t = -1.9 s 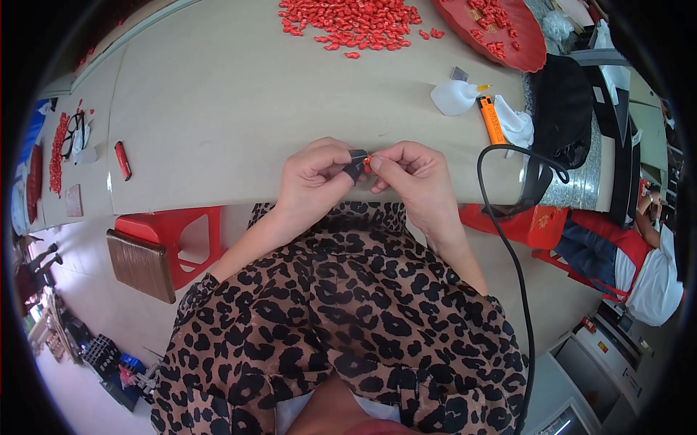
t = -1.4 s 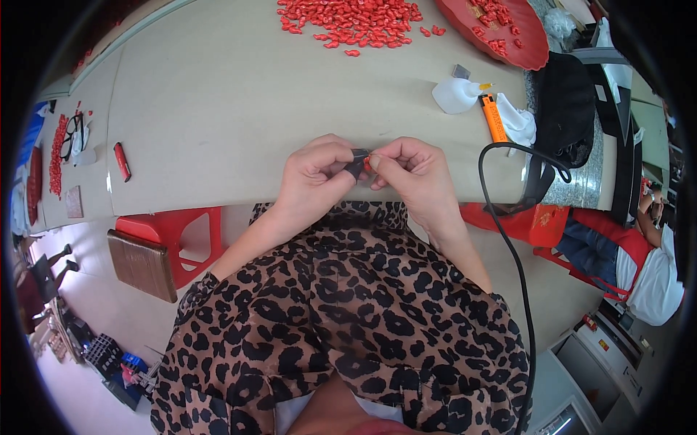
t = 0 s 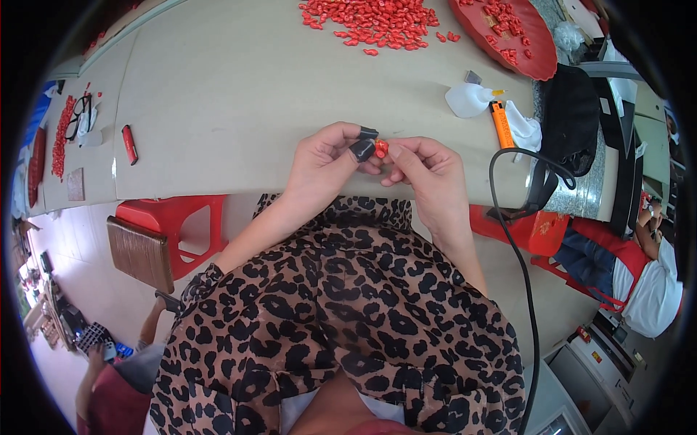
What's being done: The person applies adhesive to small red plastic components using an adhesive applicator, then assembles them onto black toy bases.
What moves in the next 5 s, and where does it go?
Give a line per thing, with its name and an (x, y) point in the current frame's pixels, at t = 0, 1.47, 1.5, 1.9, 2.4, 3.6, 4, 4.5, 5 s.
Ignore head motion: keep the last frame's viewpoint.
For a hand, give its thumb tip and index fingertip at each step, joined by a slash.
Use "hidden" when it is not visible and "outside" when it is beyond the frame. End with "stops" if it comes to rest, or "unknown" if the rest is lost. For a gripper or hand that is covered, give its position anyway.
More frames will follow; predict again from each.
small red plastic toy figure: (381, 148) (380, 156) (380, 155) (379, 151) (379, 149) (385, 150) (515, 60) hidden hidden
left hand: (367, 147)/(375, 141) (366, 161)/(374, 157) (366, 160)/(374, 155) (365, 150)/(373, 138) (363, 150)/(372, 134) (370, 155)/(379, 147) (360, 149)/(369, 144) (261, 33)/(272, 25) outside
right hand: (398, 147)/(388, 147) (391, 153)/(385, 155) (391, 152)/(386, 154) (392, 164)/(389, 155) (391, 163)/(392, 154) (400, 161)/(397, 153) (514, 78)/(516, 74) (526, 93)/(527, 94) (466, 150)/(469, 150)

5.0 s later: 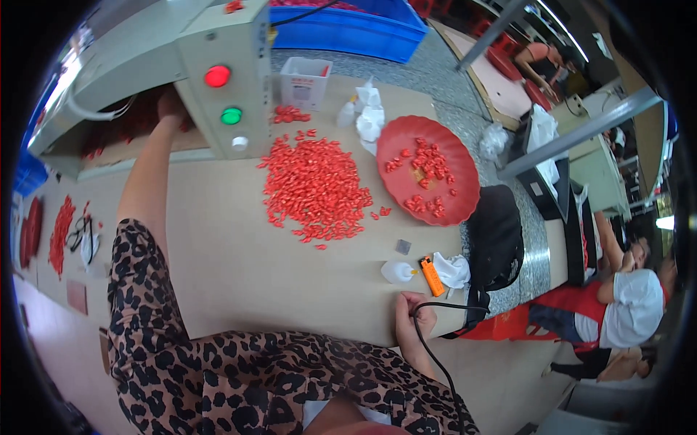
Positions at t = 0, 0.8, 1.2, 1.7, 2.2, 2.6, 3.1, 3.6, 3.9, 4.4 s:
small red plastic toy figure: hidden hidden hidden (242, 240) (309, 326) (311, 326) (326, 321) (324, 308) (320, 304) (315, 303)
left hand: (186, 97)/(182, 91) (222, 97)/(220, 89) (193, 93)/(191, 86) (233, 242)/(242, 225) (302, 328)/(306, 307) (308, 333)/(307, 320) (317, 326)/(319, 314) (322, 320)/(323, 305) (320, 316)/(319, 302) (315, 311)/(316, 300)
right hand: (404, 299)/(406, 298) (397, 304)/(400, 302) (395, 302)/(397, 301) (400, 291)/(399, 291) (333, 323)/(328, 317) (328, 326)/(323, 325) (333, 317)/(330, 309) (332, 311)/(333, 301) (332, 307)/(331, 298) (337, 300)/(335, 298)

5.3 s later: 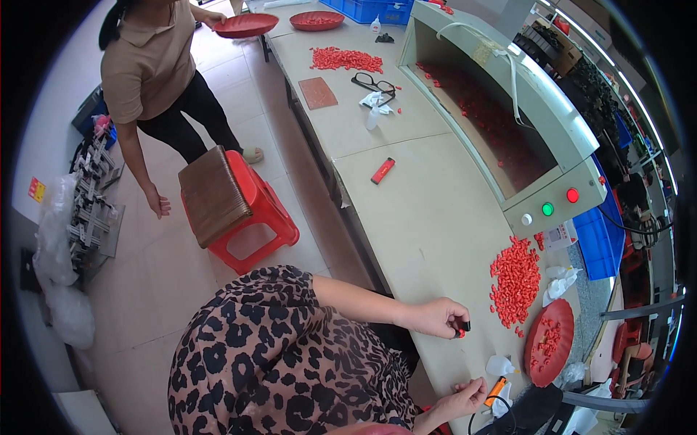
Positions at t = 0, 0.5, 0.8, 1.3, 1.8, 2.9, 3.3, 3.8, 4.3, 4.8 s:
small red plastic toy figure: (462, 333) (425, 143) (459, 244) (456, 331) (456, 334) (456, 336) (457, 325) stops
white glue bottle with yellow nozzle: (499, 366) (499, 366) (499, 366) (499, 366) (499, 366) (494, 370) (488, 366) (483, 369) (482, 364) (479, 364)
left hand: (458, 337)/(465, 332) (417, 161)/(405, 112) (446, 246)/(460, 223) (447, 335)/(459, 329) (450, 339)/(459, 333) (449, 341)/(459, 334) (448, 329)/(460, 324) stops
right hand: (483, 382)/(482, 380) (477, 377)/(475, 376) (477, 379)/(476, 376) (483, 386)/(488, 388) (489, 369)/(508, 376) (493, 378)/(504, 371) (488, 377)/(496, 365) (492, 380)/(490, 365) (489, 370)/(490, 360) (485, 370)/(486, 362)

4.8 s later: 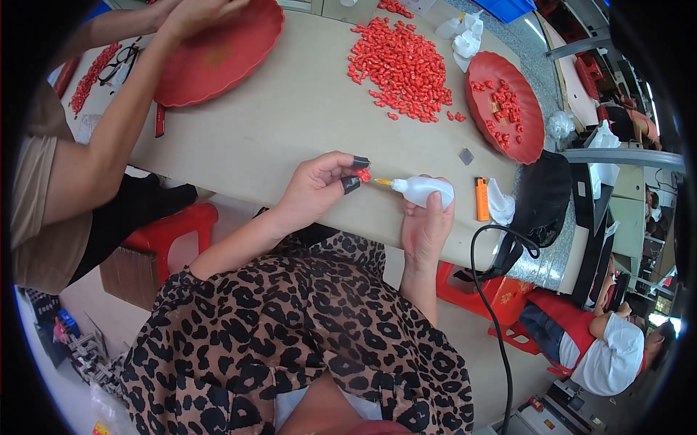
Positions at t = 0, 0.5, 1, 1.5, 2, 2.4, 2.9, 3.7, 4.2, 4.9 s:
right hand: (440, 194)/(437, 180) (431, 197)/(436, 183) (430, 196)/(436, 183) (430, 197)/(436, 183) (429, 197)/(437, 184) (427, 197)/(438, 184) (425, 198)/(439, 186) (435, 197)/(440, 183) (431, 194)/(435, 182) (429, 194)/(436, 182)

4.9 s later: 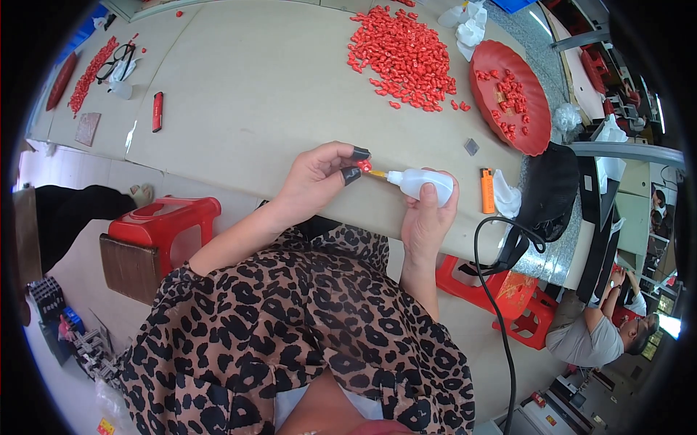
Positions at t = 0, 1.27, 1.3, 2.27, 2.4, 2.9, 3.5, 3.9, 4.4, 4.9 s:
small red plastic toy figure: (364, 165) (363, 164) (363, 164) (364, 162) (366, 159) (361, 163) (376, 181) (376, 189) stops
white glue bottle with yellow nozzle: (424, 184) (449, 180) (451, 179) (463, 176) stops
tiny red plastic component: (394, 104) (394, 104) (394, 104) (394, 104) (394, 104) (395, 136) (395, 182) (392, 188) (387, 194) (384, 195)
left hand: (349, 176)/(367, 160) (356, 174)/(363, 159) (356, 174)/(363, 159) (357, 172)/(361, 157) (357, 169)/(360, 155) (353, 166)/(358, 160) (369, 187)/(372, 181) (369, 195)/(368, 181) (370, 195)/(369, 184) (370, 197)/(372, 185)
right hand: (432, 185)/(439, 173) (448, 187)/(453, 170) (448, 186)/(455, 169) (405, 155)/(410, 150) (407, 120)/(413, 115) (400, 125)/(406, 126) (408, 183)/(404, 181) (402, 195)/(395, 192) (399, 203)/(392, 199) (398, 203)/(391, 200)

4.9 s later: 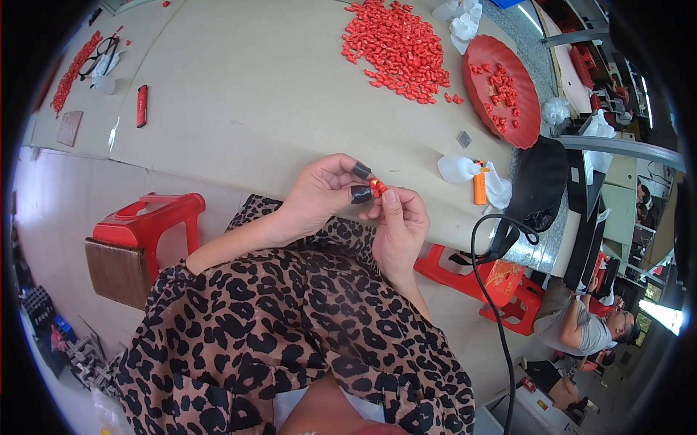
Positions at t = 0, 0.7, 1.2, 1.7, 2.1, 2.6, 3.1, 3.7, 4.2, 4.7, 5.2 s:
left hand: (367, 190)/(369, 178) (365, 192)/(376, 184) (362, 195)/(374, 188) (360, 195)/(373, 191) (358, 199)/(370, 195) stops
right hand: (394, 196)/(387, 193) (395, 196)/(389, 192) (391, 198)/(387, 194) (389, 200)/(385, 195) (384, 201)/(384, 196) (381, 204)/(384, 198) stops

